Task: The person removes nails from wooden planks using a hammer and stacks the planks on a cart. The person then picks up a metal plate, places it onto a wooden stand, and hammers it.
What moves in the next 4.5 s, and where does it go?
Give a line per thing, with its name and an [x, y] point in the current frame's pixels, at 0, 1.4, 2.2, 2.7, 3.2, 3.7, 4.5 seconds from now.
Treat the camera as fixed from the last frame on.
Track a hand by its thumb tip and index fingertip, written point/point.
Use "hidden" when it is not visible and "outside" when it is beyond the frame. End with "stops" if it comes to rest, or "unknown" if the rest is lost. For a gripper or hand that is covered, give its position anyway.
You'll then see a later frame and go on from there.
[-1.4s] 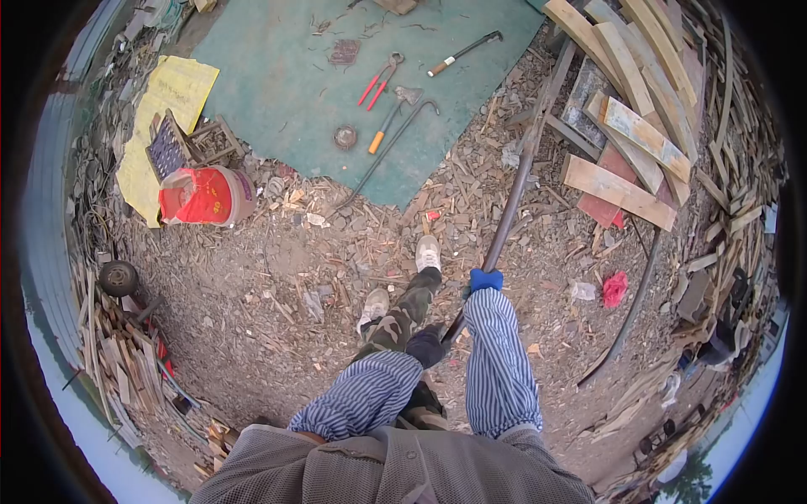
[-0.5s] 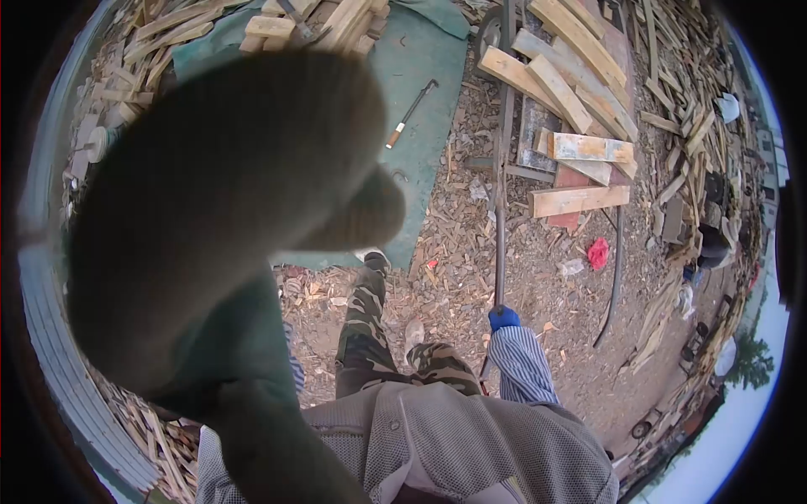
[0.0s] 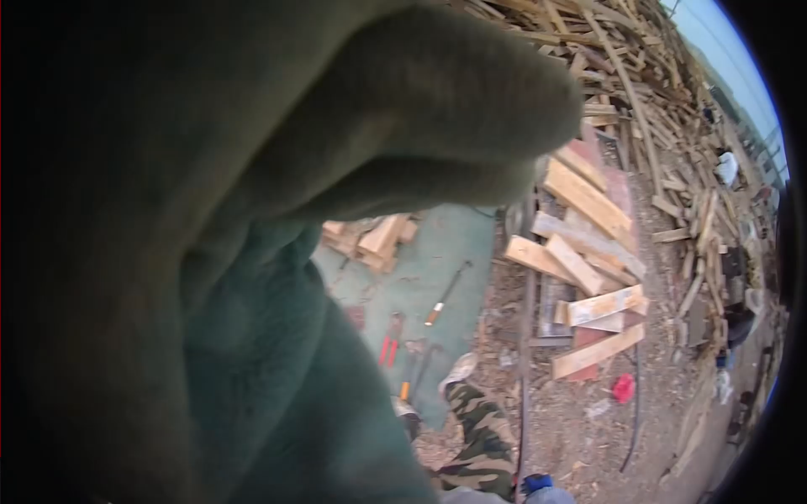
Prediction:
claw hammer: hidden [342, 215] [445, 183] [562, 317] [561, 357] [554, 279] [421, 201]
short pale wooden plank: [574, 265] [574, 265] [574, 265] [570, 264] [571, 255] [413, 168] [370, 169]
two-wheeled flatbed handcart: [580, 252] [576, 239] [562, 183] stops
left hand: [417, 408]/[380, 291] [357, 222]/[351, 230] [457, 182]/[459, 183] [554, 240]/[546, 230] [570, 239]/[557, 226] [401, 167]/[389, 160] [364, 161]/[350, 156]
right hand: [523, 465]/[524, 469] [533, 321]/[530, 325] [486, 166]/[489, 154] [558, 305]/[556, 317] [559, 343]/[559, 350] [546, 271]/[548, 274] [414, 200]/[415, 200]

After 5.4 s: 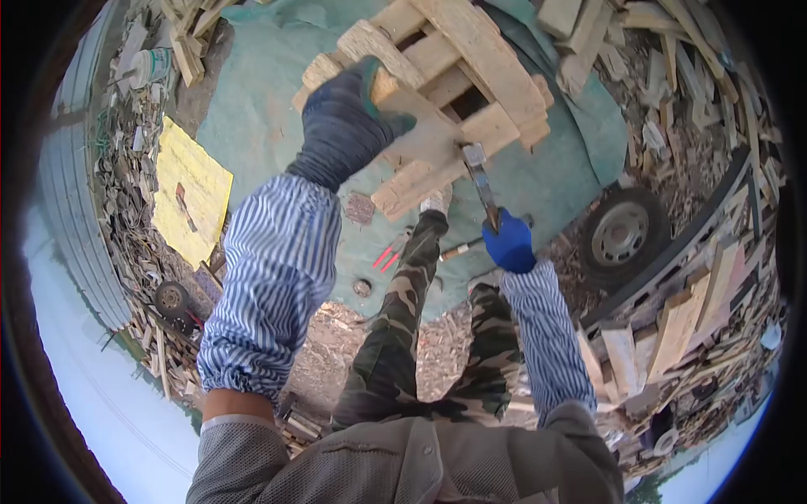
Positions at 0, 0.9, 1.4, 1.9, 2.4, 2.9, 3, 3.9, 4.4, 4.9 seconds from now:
claw hammer: [484, 195] [575, 237] [552, 195] [533, 178] [559, 196] [506, 152] [535, 162] [508, 149] [553, 279] [565, 318]
short pale wooden plank: [416, 123] [434, 162] [437, 159] [436, 158] [445, 145] [440, 149] [446, 144] [440, 150] [449, 145] [456, 131]
left hand: [409, 117]/[375, 60] [390, 189]/[357, 167] [470, 176]/[460, 119] [468, 172]/[457, 121] [487, 155]/[445, 101] [489, 152]/[451, 106] [488, 151]/[449, 104] [491, 150]/[451, 106] [460, 133]/[435, 93] [481, 170]/[438, 115]
right hand: [484, 222]/[495, 214] [552, 255]/[553, 254] [536, 221]/[534, 221] [513, 208]/[514, 213] [531, 220]/[532, 221] [489, 177]/[492, 185] [504, 175]/[507, 183] [486, 167]/[494, 175] [522, 296]/[521, 304] [526, 352]/[532, 350]

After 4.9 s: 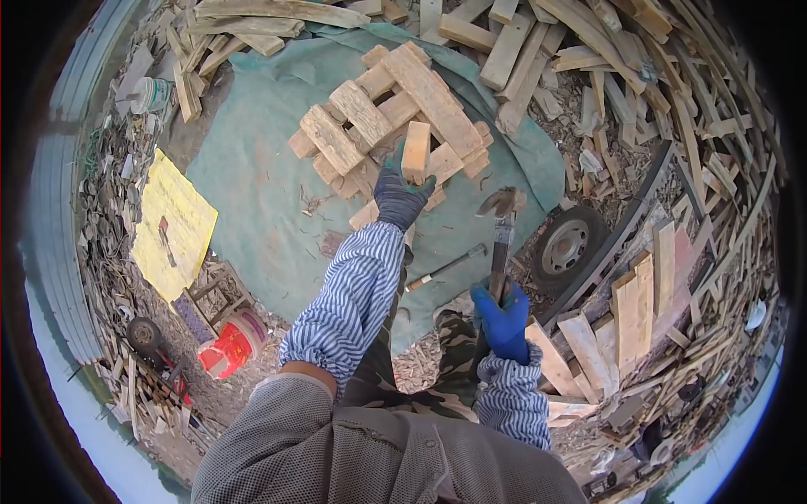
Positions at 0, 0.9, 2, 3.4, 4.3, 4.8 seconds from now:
claw hammer: [499, 258] [492, 225] [441, 239] [521, 378] [545, 414] [496, 450]
short pale wooden plank: [415, 154] [411, 168] [409, 165] [529, 310] [546, 383] [553, 403]
left hand: [432, 179]/[403, 144] [415, 138]/[416, 130] [401, 133]/[402, 132] [509, 300]/[515, 280] [546, 386]/[548, 374] [548, 409]/[547, 395]
right hand: [475, 287]/[481, 290] [471, 264]/[477, 258] [449, 254]/[453, 248] [496, 393]/[495, 393] [546, 406]/[542, 404] [499, 445]/[497, 446]

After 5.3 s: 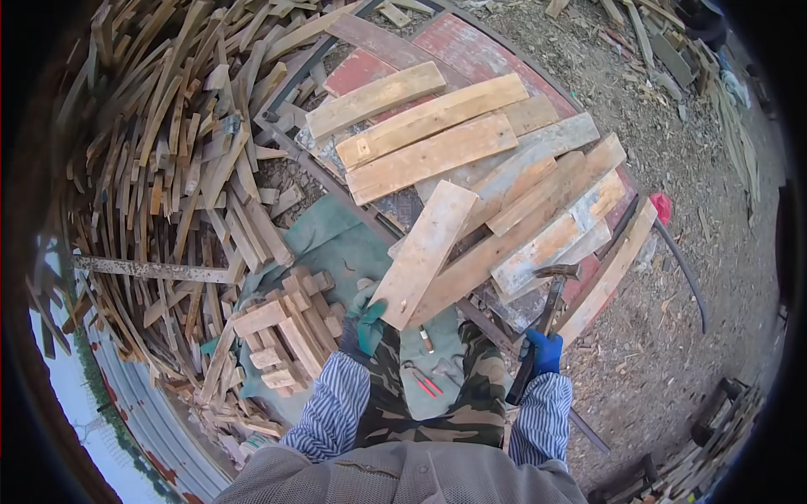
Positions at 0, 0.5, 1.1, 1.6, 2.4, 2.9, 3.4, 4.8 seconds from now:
claw hammer: [546, 318] [540, 314] [556, 308] [497, 254] [559, 325] [548, 288] [539, 352] [558, 390]
short pale wooden plank: [424, 255] [421, 141] [455, 250] [341, 256] [510, 213] [508, 228] [602, 196] [610, 201]
left hand: [381, 302]/[384, 286] [374, 174]/[378, 165] [400, 281]/[406, 270] [294, 314]/[297, 296] [470, 241]/[470, 231] [469, 257]/[470, 244] [585, 214]/[582, 202] [570, 343]/[561, 325]
right hand: [531, 330]/[532, 331] [520, 324]/[522, 325] [558, 295]/[554, 300] [483, 247]/[481, 250] [544, 327]/[543, 331] [532, 294]/[531, 300] [522, 361]/[519, 363] [549, 391]/[546, 394]

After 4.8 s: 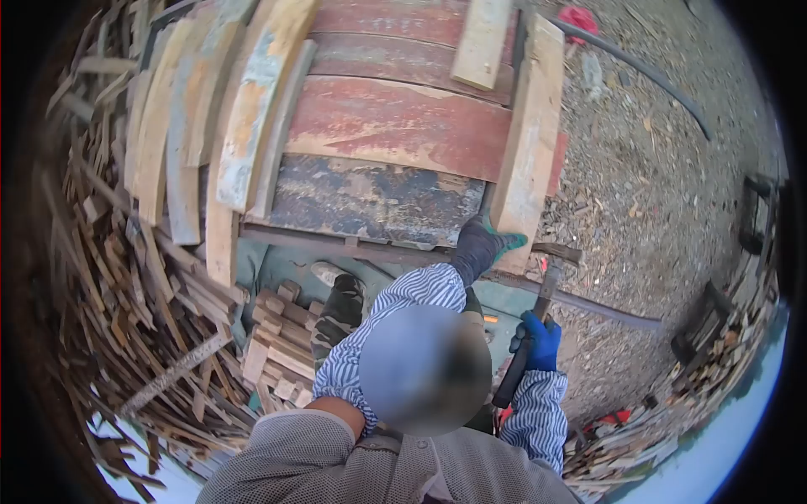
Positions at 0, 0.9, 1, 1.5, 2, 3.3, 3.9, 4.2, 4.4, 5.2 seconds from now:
claw hammer: [541, 306] [215, 435] [235, 446] [245, 406] [237, 442] [253, 413] [292, 381] [282, 401] [273, 392] [275, 376]
long tan wooden plank: [530, 141] [190, 401] [217, 424] [230, 499] [237, 470] [237, 473] [276, 400] [275, 374] [281, 375] [283, 375]
left hand: [523, 242]/[504, 221] [173, 460]/[164, 431] [171, 474]/[159, 449] [223, 491]/[214, 494] [222, 464]/[214, 467] [219, 470]/[216, 469] [312, 434]/[314, 433] [316, 391]/[315, 402] [305, 378]/[294, 388] [298, 372]/[297, 385]
right hand: [527, 313]/[527, 317] [250, 457]/[232, 430] [260, 464]/[246, 442] [269, 422]/[264, 410] [256, 455]/[256, 448] [263, 419]/[259, 411] [312, 398]/[311, 393] [297, 415]/[299, 412] [288, 402]/[291, 401] [295, 384]/[296, 381]

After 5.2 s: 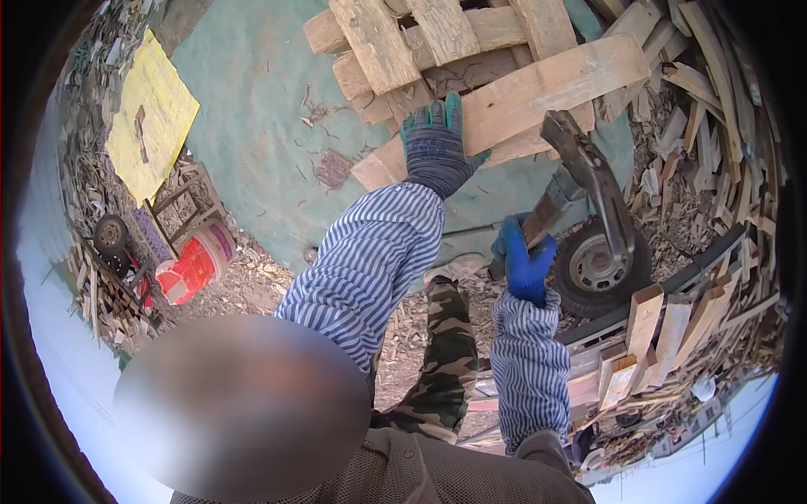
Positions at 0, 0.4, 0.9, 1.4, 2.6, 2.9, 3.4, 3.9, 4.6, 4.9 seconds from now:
claw hammer: [555, 204] [560, 213] [511, 164] [507, 164] [547, 410] [541, 424] [603, 400] [557, 290] [500, 240] [445, 164]
long tan wooden plank: [504, 108] [504, 107] [506, 107] [508, 106] hidden hidden hidden hidden [728, 115] outside
right hand: [504, 220]/[507, 225] [509, 203]/[511, 216] [498, 191]/[504, 201] [491, 193]/[498, 205] [513, 427]/[512, 429] [504, 440]/[505, 441] [559, 442]/[570, 421] [554, 339]/[574, 324] [518, 328]/[534, 308] [475, 197]/[484, 183]

